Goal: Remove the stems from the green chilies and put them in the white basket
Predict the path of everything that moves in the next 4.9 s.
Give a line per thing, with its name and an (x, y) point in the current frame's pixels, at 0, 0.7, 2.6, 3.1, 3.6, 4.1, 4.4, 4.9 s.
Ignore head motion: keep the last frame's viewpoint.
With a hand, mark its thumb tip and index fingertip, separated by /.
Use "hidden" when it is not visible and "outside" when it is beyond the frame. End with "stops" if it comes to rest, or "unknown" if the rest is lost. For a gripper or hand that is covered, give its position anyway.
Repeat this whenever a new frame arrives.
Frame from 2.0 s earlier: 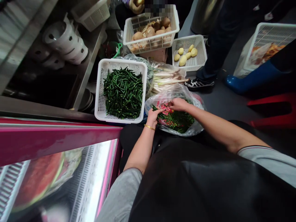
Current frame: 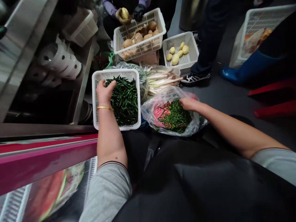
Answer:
clear plastic bag of chilies: (173, 112) (176, 108) (181, 107) (177, 105) stops
handful of green chilies: hidden hidden hidden hidden (178, 115) (173, 120) (172, 117) (175, 106)
right hand: (181, 106)/(179, 105) (167, 117)/(162, 112) unknown

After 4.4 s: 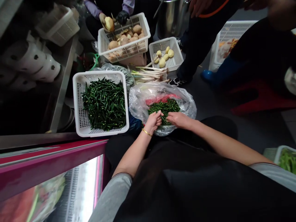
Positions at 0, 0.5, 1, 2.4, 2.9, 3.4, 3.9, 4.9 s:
handful of green chilies: (158, 119) (160, 108) (151, 117) (159, 122) (160, 122) (163, 121) (154, 111) (159, 112)
left hand: (162, 109)/(162, 116) (167, 108)/(165, 108) (153, 112)/(154, 113) (164, 115)/(165, 117) (166, 114)/(165, 118) (168, 121)/(166, 122) (162, 110)/(160, 110) (170, 110)/(164, 115)
right hand: (168, 119)/(169, 120) (171, 107)/(172, 107) (172, 111)/(172, 109) (169, 112)/(170, 110) (165, 118)/(167, 121) (167, 109)/(169, 112) (162, 104)/(163, 106) (163, 105)/(165, 108)

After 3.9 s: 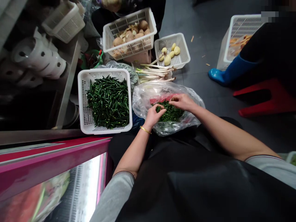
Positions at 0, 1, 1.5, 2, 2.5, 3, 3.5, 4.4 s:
handful of green chilies: (159, 110) (164, 112) (160, 114) (154, 119) (153, 116) (153, 115) (150, 116) (150, 113)
left hand: (168, 110)/(164, 110) (176, 111)/(169, 115) (169, 111)/(166, 114) (157, 116)/(158, 116) (159, 112)/(158, 116) (155, 105)/(159, 112) (154, 107)/(154, 113) (158, 111)/(158, 112)
right hand: (167, 103)/(168, 105) (168, 105)/(170, 108) (175, 110)/(176, 111) unknown

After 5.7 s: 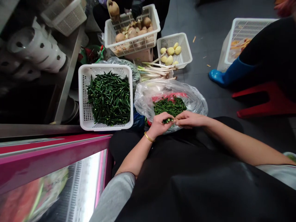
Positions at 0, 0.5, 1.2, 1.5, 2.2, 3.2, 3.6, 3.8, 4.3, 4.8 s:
handful of green chilies: (167, 121) (155, 114) (162, 117) (152, 115) (160, 107) (157, 125) (157, 121) (150, 108) (144, 106) (145, 106)
left hand: (175, 122)/(175, 122) (160, 110)/(161, 109) (168, 107)/(166, 112) (159, 106)/(157, 111) (171, 108)/(166, 112) (168, 124)/(163, 127) (169, 117)/(165, 120) (158, 104)/(155, 108) (152, 104)/(149, 107) (156, 105)/(152, 108)
right hand: (173, 125)/(180, 127) (175, 102)/(175, 103) (174, 107)/(171, 106) (168, 107)/(169, 108) (166, 104)/(168, 106) (168, 118)/(169, 122) (170, 100)/(170, 103) (161, 110)/(159, 105) (155, 106)/(156, 105) (153, 104)/(154, 105)

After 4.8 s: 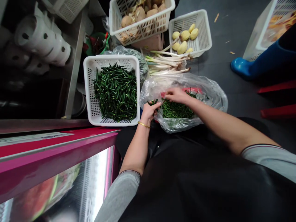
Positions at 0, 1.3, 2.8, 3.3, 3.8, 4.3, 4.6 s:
clear plastic bag of chilies: (183, 102) (183, 102) (183, 102) (180, 103) (184, 115) (184, 108) (179, 111)
handful of green chilies: (153, 103) (161, 110) hidden hidden hidden hidden hidden
right hand: (162, 101)/(162, 102) (193, 98)/(189, 96) (188, 117)/(186, 111) (207, 106)/(206, 106) (212, 139)/(207, 129) (203, 119)/(202, 117) (184, 108)/(182, 95)

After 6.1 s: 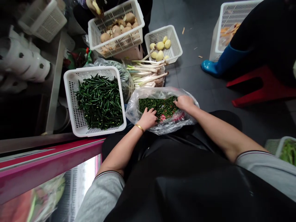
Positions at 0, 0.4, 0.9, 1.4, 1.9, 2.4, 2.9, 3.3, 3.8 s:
handful of green chilies: hidden (163, 109) (162, 115) (154, 113) (149, 111) (151, 112) (158, 105) (144, 111) (144, 112)
left hand: (158, 122)/(157, 120) (169, 102)/(168, 106) (166, 111)/(165, 112) (159, 106)/(159, 109) (155, 107)/(155, 109) (157, 106)/(157, 109) (162, 105)/(158, 107) (148, 105)/(147, 108) (147, 104)/(149, 107)
right hand: (175, 101)/(178, 102) (167, 110)/(171, 113) (167, 119)/(171, 121) (172, 102)/(173, 104) (167, 106)/(164, 103) (167, 107)/(166, 106) (165, 102)/(166, 100) (169, 112)/(168, 112) (172, 113)/(172, 111)

